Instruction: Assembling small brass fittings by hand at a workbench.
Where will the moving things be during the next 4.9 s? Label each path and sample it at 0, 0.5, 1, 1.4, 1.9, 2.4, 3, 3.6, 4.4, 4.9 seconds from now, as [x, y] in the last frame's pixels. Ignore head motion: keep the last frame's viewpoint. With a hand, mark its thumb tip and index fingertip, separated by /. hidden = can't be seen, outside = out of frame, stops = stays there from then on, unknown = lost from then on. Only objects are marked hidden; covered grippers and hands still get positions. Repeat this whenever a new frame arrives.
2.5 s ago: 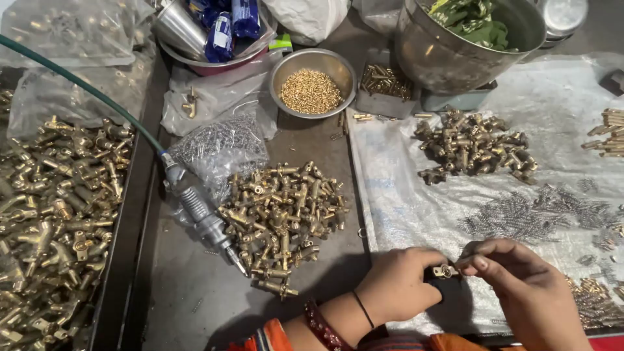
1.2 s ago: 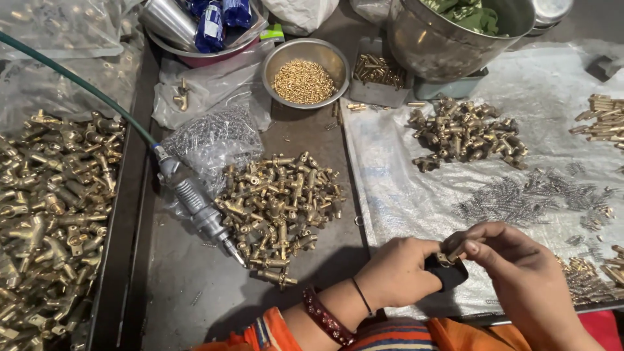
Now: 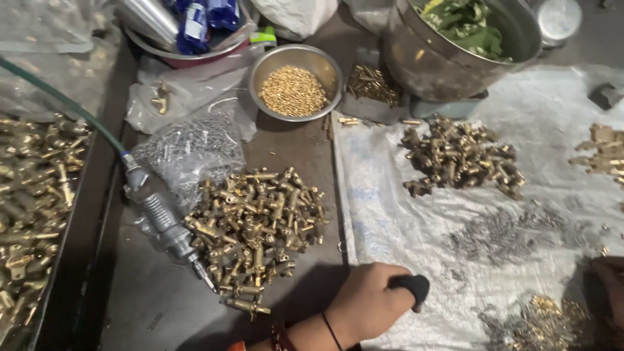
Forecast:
brass valve fitting: [417, 187] [417, 187] [417, 187] [417, 187] [417, 187] [429, 182] [401, 257] [417, 280] [422, 294] [427, 301]
left hand: [416, 290]/[412, 297] [423, 287]/[419, 296] [409, 244]/[413, 276] [402, 244]/[410, 271] [406, 253]/[419, 276] [414, 257]/[419, 284] [419, 275]/[421, 255] [416, 299]/[427, 272] [417, 312]/[422, 296] [419, 318]/[423, 302]
right hand: [596, 263]/[596, 266] [582, 253]/[579, 253] [491, 274]/[479, 252] [428, 287]/[426, 273] [424, 284]/[428, 270] [442, 190]/[441, 173] [469, 251]/[467, 238] [456, 242]/[462, 233] [458, 298]/[451, 283] [445, 308]/[442, 295]

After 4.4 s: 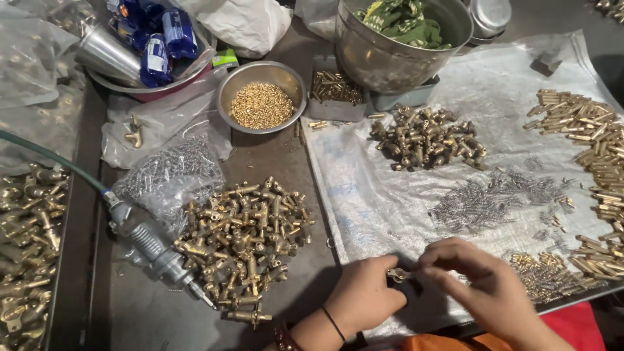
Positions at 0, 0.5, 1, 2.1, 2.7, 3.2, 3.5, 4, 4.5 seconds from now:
brass valve fitting: hidden hidden hidden hidden [390, 308] [377, 292] [373, 281] [367, 270] [382, 281]
brass valve fitting: [397, 275] [402, 281] [387, 251] [404, 275] [410, 278] [395, 267] [384, 257] [374, 252] [392, 267]
left hand: [398, 293]/[402, 278] [401, 299]/[403, 283] [384, 268]/[396, 250] [395, 294]/[400, 281] [405, 295]/[417, 291] [391, 248]/[402, 279] [382, 235]/[395, 268] [370, 227]/[388, 253] [83, 211]/[127, 175]
right hand: [433, 273]/[426, 261] [422, 284]/[418, 273] [573, 232]/[581, 230] [423, 260]/[415, 263] [420, 283]/[416, 279] [538, 252]/[536, 241] [526, 260]/[529, 251] [523, 255]/[529, 248] [526, 254]/[527, 248]

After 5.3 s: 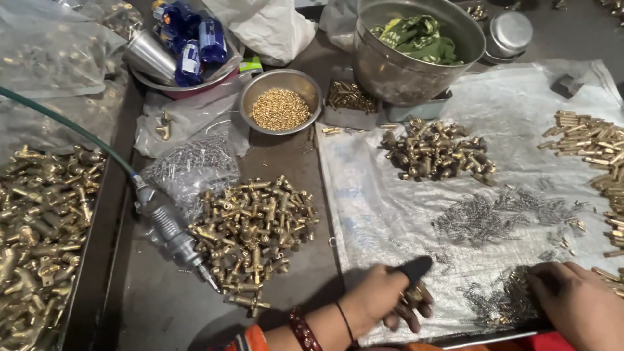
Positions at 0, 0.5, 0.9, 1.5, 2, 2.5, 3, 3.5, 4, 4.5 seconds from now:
brass valve fitting: [404, 303] [381, 301] [380, 303] [379, 303] [379, 302] [379, 303] [378, 299] [385, 293] [373, 275] [373, 278]
brass valve fitting: [414, 292] [397, 287] [397, 287] [396, 286] [396, 286] [396, 288] [395, 287] [401, 273] [382, 257] [382, 257]
left hand: [423, 266]/[426, 301] [404, 262]/[411, 292] [409, 260]/[411, 298] [408, 259]/[409, 298] [408, 260]/[409, 297] [408, 262]/[409, 299] [398, 271]/[408, 292] [396, 242]/[413, 281] [379, 231]/[398, 264] [380, 234]/[389, 256]
right hand: [531, 280]/[536, 272] [529, 272]/[537, 263] [527, 274]/[535, 267] [527, 272]/[533, 266] [527, 271]/[534, 267] [531, 271]/[533, 267] [560, 268]/[561, 258] [566, 248]/[574, 245] [578, 244]/[585, 247] [409, 259]/[404, 249]

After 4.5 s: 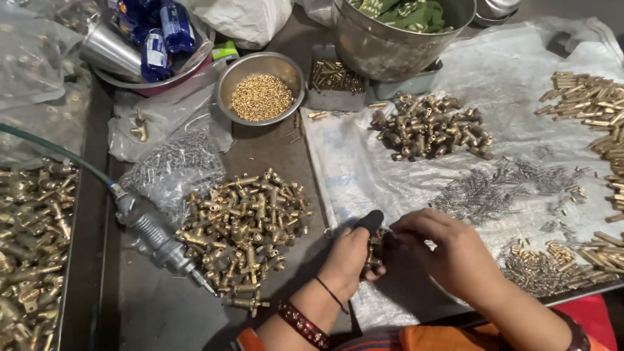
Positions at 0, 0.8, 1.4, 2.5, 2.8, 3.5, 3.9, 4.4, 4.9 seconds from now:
brass valve fitting: hidden [452, 166] [378, 225] [384, 241] [384, 241] [386, 242] [391, 246] [383, 249] [382, 252]
left hand: [375, 219]/[385, 241] [394, 236]/[392, 260] [385, 241]/[393, 218] [395, 256]/[408, 244] [391, 255]/[407, 247] [388, 259]/[401, 252] [389, 264]/[401, 250] [395, 266]/[399, 260] [388, 270]/[394, 269]
right hand: [405, 244]/[399, 233] [438, 186]/[438, 180] [417, 210]/[415, 195] [528, 189]/[526, 173] [601, 190]/[609, 188] [482, 205]/[481, 195] [409, 230]/[407, 227] [401, 238]/[406, 231] [399, 249]/[402, 242]

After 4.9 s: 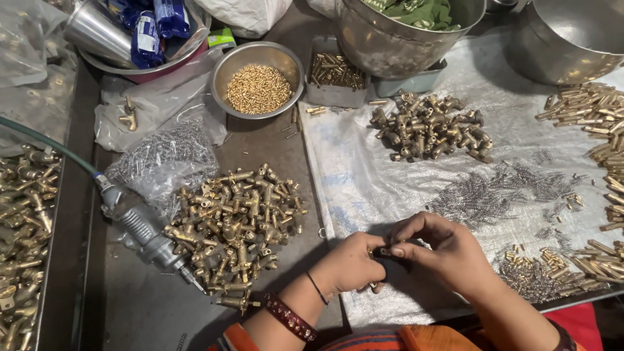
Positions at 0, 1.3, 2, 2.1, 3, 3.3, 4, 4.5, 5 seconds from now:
brass valve fitting: [381, 253] [378, 248] [371, 239] [372, 239] [374, 245] [372, 245] [374, 249] [373, 249] hidden
left hand: [386, 271]/[392, 270] [381, 219]/[390, 249] [372, 218]/[383, 236] [374, 217]/[384, 236] [378, 222]/[387, 242] [374, 224]/[387, 239] [378, 230]/[385, 247] [369, 228]/[377, 239] [252, 211]/[226, 175]
right hand: [399, 250]/[402, 243] [490, 232]/[483, 220] [390, 249]/[388, 237] [391, 250]/[388, 237] [389, 254]/[389, 241] [388, 254]/[389, 240] [389, 258]/[390, 247] [387, 254]/[393, 244] [443, 178]/[440, 163]

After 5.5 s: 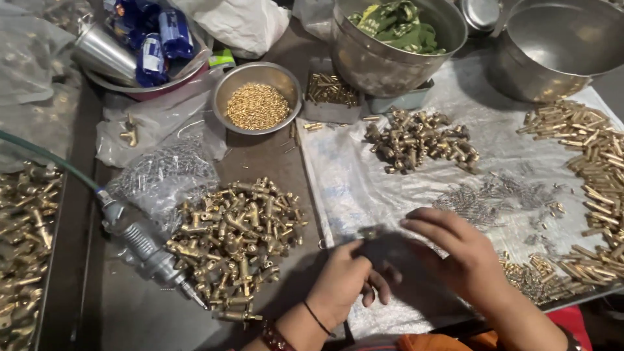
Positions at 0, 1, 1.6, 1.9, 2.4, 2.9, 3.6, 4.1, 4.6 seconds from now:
brass valve fitting: [375, 244] [386, 263] [402, 266] [412, 264] [408, 270] [407, 267] [401, 286] [399, 283] [392, 268]
brass spindle pin: hidden hidden hidden [527, 224] [418, 263] [415, 261] hidden hidden hidden
left hand: [378, 244]/[393, 252] [384, 285]/[395, 262] [400, 286]/[420, 271] [406, 285]/[429, 266] [403, 290]/[413, 284] [402, 289]/[412, 286] [409, 270]/[417, 285] [406, 264]/[415, 278] [393, 238]/[397, 258]
right hand: [426, 235]/[420, 215] [405, 274]/[404, 264] [593, 231]/[596, 223] [531, 228]/[531, 218] [431, 259]/[418, 254] [423, 260]/[415, 257] [535, 259]/[526, 242] [519, 263]/[518, 254] [417, 276]/[416, 263]

